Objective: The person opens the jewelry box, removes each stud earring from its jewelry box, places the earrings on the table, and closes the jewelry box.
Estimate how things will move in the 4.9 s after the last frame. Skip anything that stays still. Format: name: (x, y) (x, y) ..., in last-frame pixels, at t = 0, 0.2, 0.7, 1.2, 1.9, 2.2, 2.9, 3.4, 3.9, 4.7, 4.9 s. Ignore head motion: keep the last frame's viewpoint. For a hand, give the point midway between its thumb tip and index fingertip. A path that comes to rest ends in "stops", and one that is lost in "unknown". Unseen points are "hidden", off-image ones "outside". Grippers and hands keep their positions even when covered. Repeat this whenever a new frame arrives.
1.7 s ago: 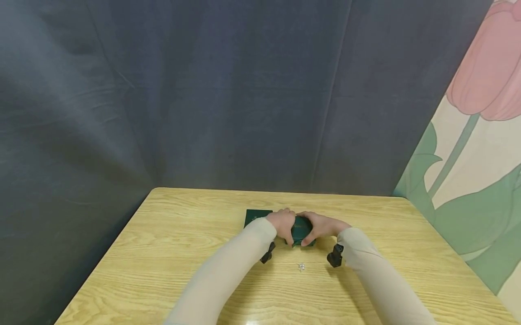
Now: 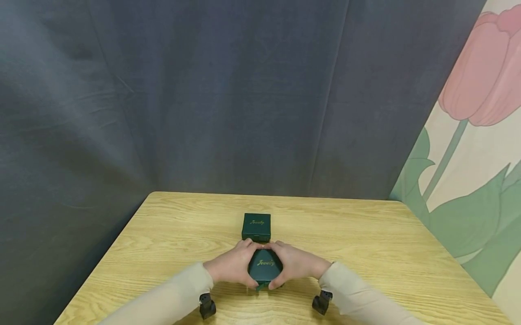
left hand: (268, 268) (268, 268) (261, 269) stops
right hand: (269, 266) (270, 267) (271, 266) (271, 266) (268, 263) (263, 272) stops

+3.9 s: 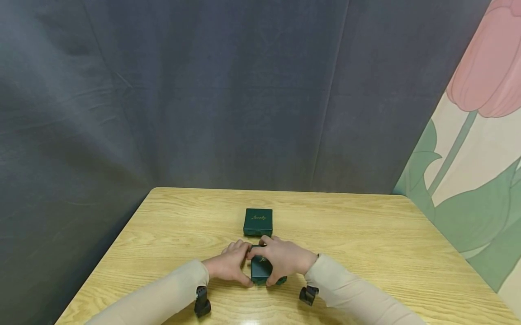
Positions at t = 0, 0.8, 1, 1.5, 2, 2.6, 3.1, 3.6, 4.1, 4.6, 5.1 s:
green jewelry box lid with gold lettering: (266, 262) (267, 262) (267, 262) (267, 260) (266, 260) (269, 254) (296, 206) (311, 216) (312, 225) stops
right hand: (262, 272) (263, 272) (263, 272) (263, 271) (263, 270) (266, 260) (293, 207) (308, 215) (309, 225) stops

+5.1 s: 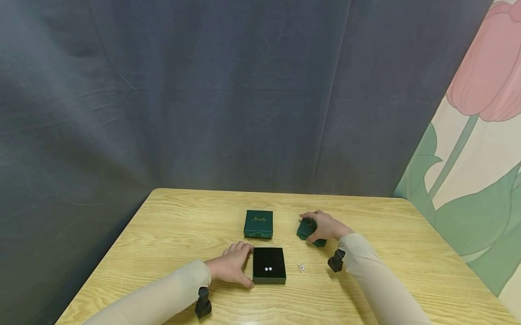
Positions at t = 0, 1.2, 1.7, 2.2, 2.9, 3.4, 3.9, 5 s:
pearl stud earring: (270, 269) (270, 269) (270, 269) (270, 269) (270, 269) (270, 269) (269, 269) (289, 239)
right hand: (308, 229) (278, 243) (274, 261) (274, 269) (275, 270) (275, 270) (275, 269) (294, 241)

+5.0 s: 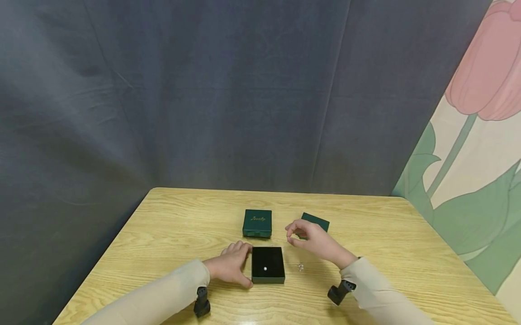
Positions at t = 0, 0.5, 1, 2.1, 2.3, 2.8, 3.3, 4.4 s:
pearl stud earring: (288, 238) (293, 249) (291, 259) stops
right hand: (293, 240) (298, 249) (298, 257) (298, 262) (297, 262) (290, 234) (278, 234) (270, 268)

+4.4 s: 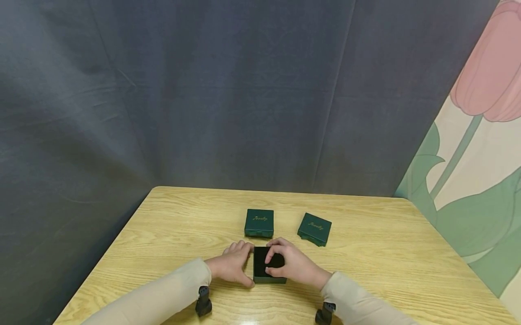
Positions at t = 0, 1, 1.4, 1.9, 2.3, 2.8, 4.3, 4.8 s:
pearl stud earring: hidden (267, 268) (267, 266) (281, 242) (294, 240) (297, 256) (297, 261) (298, 262)
right hand: (272, 268) (273, 268) (273, 265) (287, 242) (299, 239) (305, 254) (303, 262) (302, 226)

